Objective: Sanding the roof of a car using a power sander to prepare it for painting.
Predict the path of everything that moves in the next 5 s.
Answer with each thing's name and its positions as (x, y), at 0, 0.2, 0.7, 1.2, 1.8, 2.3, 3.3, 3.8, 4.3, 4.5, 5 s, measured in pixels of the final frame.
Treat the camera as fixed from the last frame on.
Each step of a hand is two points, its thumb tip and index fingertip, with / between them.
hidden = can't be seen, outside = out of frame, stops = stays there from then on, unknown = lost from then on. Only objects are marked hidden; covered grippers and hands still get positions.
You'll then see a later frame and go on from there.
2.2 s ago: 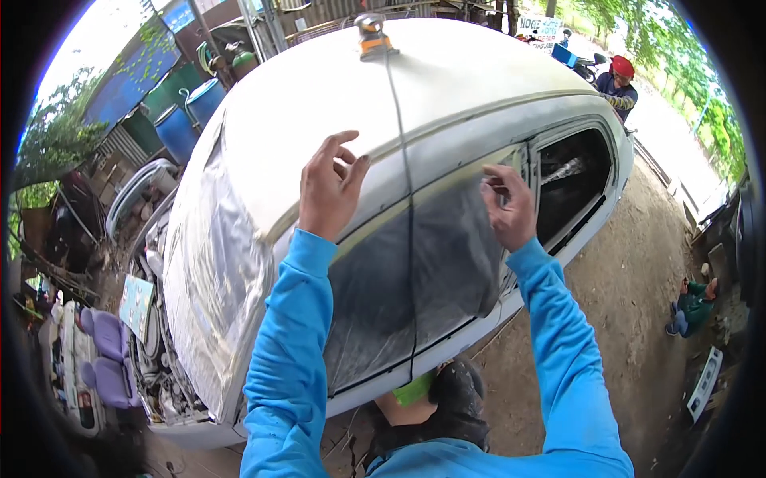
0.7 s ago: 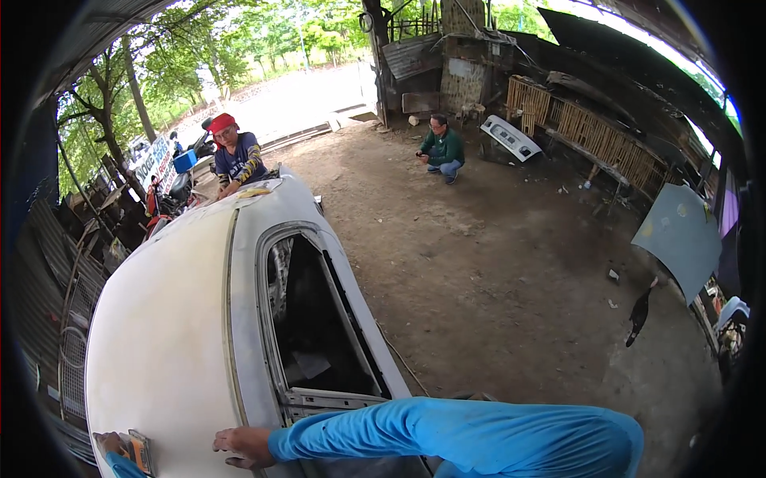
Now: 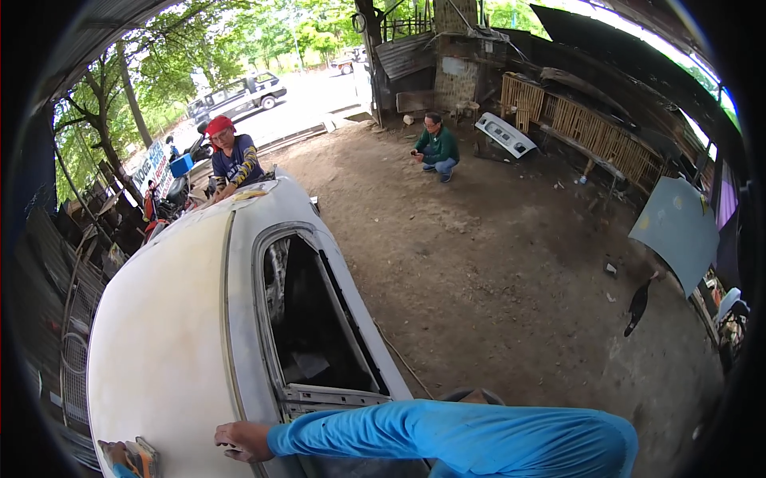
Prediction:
orange and gray power sander: (139, 458) outside hidden hidden outside outside hidden hidden hidden outside outside
left hand: (130, 446)/(111, 442) (131, 450)/(112, 446) (134, 460)/(116, 456) (136, 469)/(119, 465) (138, 473)/(122, 470) outside unknown
right hand: (230, 455)/(221, 445) (230, 454)/(222, 445) (230, 456)/(224, 446) (232, 458)/(225, 447) (231, 453)/(228, 444) (231, 453)/(227, 443) (232, 434)/(225, 428) (237, 432)/(231, 429) (228, 432)/(222, 425) (243, 463)/(232, 459) outside

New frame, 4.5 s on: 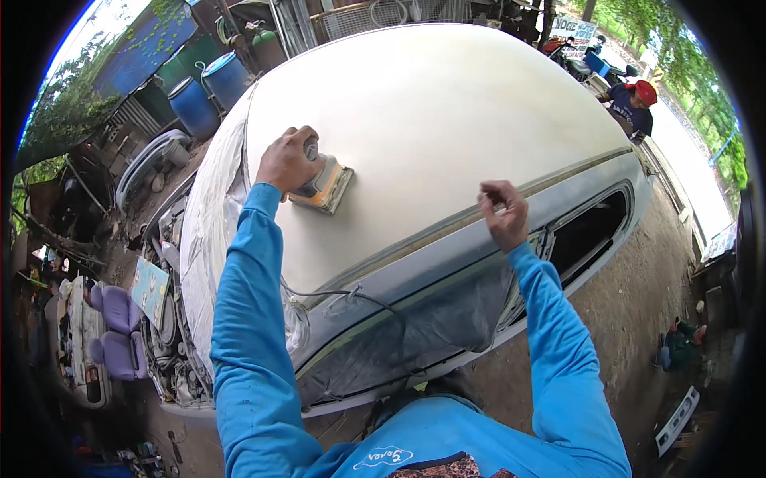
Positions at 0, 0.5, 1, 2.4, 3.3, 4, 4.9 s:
orange and gray power sander: (320, 182) (346, 149) (344, 142) (350, 155) (371, 162) (300, 235) (327, 240)
left hand: (320, 158)/(312, 140) (356, 118)/(334, 97) (352, 112)/(334, 99) unknown
right hand: (477, 200)/(478, 188) outside (664, 303)/(663, 307) (329, 147)/(327, 116) (360, 153)/(348, 121) (281, 235)/(273, 202) (449, 187)/(449, 186)

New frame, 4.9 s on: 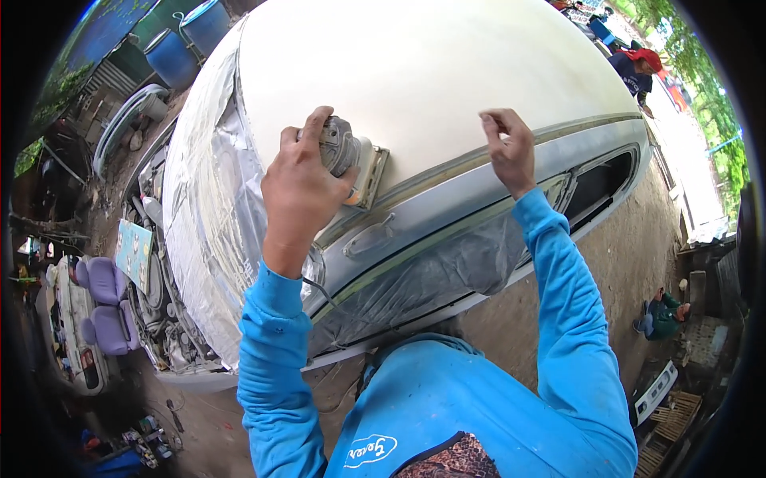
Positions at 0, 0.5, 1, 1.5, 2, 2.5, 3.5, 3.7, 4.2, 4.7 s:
orange and gray power sander: (349, 161) (419, 138) (332, 189) (460, 132) (409, 147) (448, 134) (354, 174) (373, 167) (464, 129) (517, 115)
left hand: (347, 173)/(324, 113) (410, 148)/(412, 90) (320, 196)/(308, 136) (445, 135)/(461, 83) (386, 161)/(413, 103) (428, 141)/(458, 93) (329, 197)/(349, 134) (348, 187)/(369, 129) (446, 133)/(479, 92) (506, 112)/(534, 80)
right hand: (485, 113)/(483, 114) (520, 142)/(522, 153) (519, 139)/(524, 156) (518, 143)/(517, 152) (526, 146)/(526, 149) (526, 148)/(525, 149) (532, 147)/(530, 149) (532, 147)/(529, 149) (530, 148)/(529, 149) (533, 151)/(538, 138)

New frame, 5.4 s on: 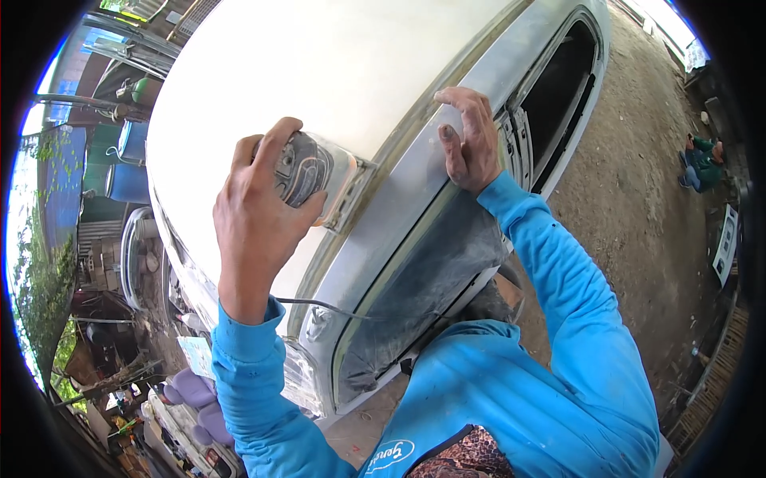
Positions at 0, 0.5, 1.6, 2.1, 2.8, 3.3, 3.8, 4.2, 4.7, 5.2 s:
orange and gray power sander: (320, 176) (405, 78) (365, 108) (440, 31) (328, 160) (249, 304) (275, 253) (265, 268) (269, 285) (244, 256)
left hand: (311, 189)/(301, 121) (387, 85)/(393, 23) (351, 122)/(349, 55) (432, 31)/outside (316, 176)/(307, 110) (252, 317)/(210, 285) (276, 262)/(239, 221) (267, 275)/(228, 239) (271, 300)/(226, 264) (244, 262)/(202, 231)
right hand: (439, 123)/(441, 94) (450, 128)/(456, 88) (458, 125)/(466, 87) (460, 131)/(470, 90) (457, 115)/(458, 88) (445, 107)/(442, 110) stops

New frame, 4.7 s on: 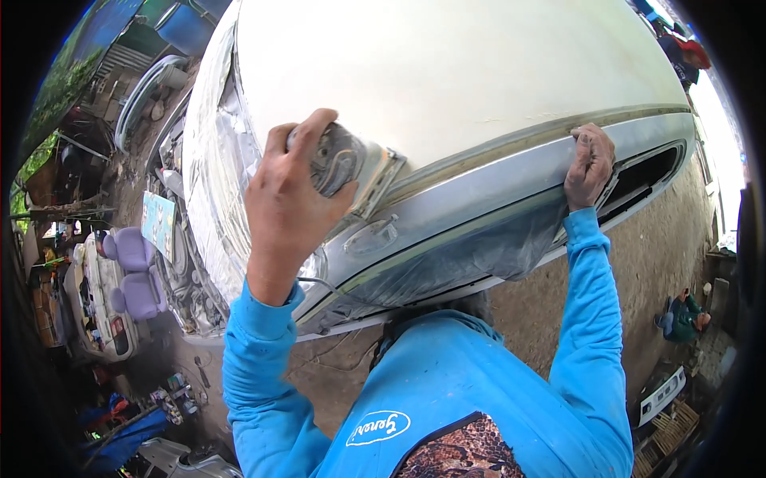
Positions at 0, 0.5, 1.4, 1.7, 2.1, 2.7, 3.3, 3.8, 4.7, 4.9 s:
orange and gray power sander: (353, 167) (341, 122) (332, 117) (331, 165) (343, 110) (344, 161) (305, 181) (296, 179) stops
left hand: (337, 185)/(324, 116) (333, 129)/(316, 68) (325, 122)/(309, 60) (321, 179)/(314, 117) (332, 114)/(327, 53) (326, 177)/(322, 112) (298, 195)/(284, 138) (291, 199)/(278, 143) (293, 191)/(282, 137) (297, 188)/(291, 137)

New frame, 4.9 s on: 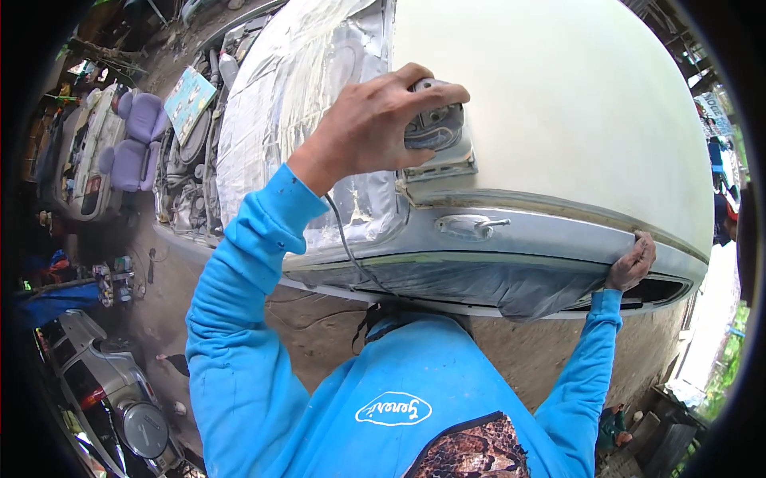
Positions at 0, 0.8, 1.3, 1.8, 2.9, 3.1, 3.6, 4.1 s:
orange and gray power sander: (438, 131) (454, 134) (437, 148) (455, 85) (604, 122) (576, 111) (608, 107) (657, 129)
black power cord: (347, 251) (347, 251) (347, 251) (347, 251) (347, 251) (347, 251) (515, 235) (519, 233)
left hand: (424, 141)/(466, 96) (436, 145)/(480, 101) (419, 161)/(456, 109) (448, 85)/(470, 32) (562, 271)/(571, 222) (551, 293)/(555, 254) (385, 287)/(382, 286) (393, 241)/(388, 240)
right hand: (643, 240)/(638, 232) (643, 242)/(637, 233) (640, 240)/(636, 232) (638, 238)/(632, 232) (604, 105)/(627, 79) (577, 95)/(594, 60) (614, 87)/(625, 61) (666, 112)/(673, 96)

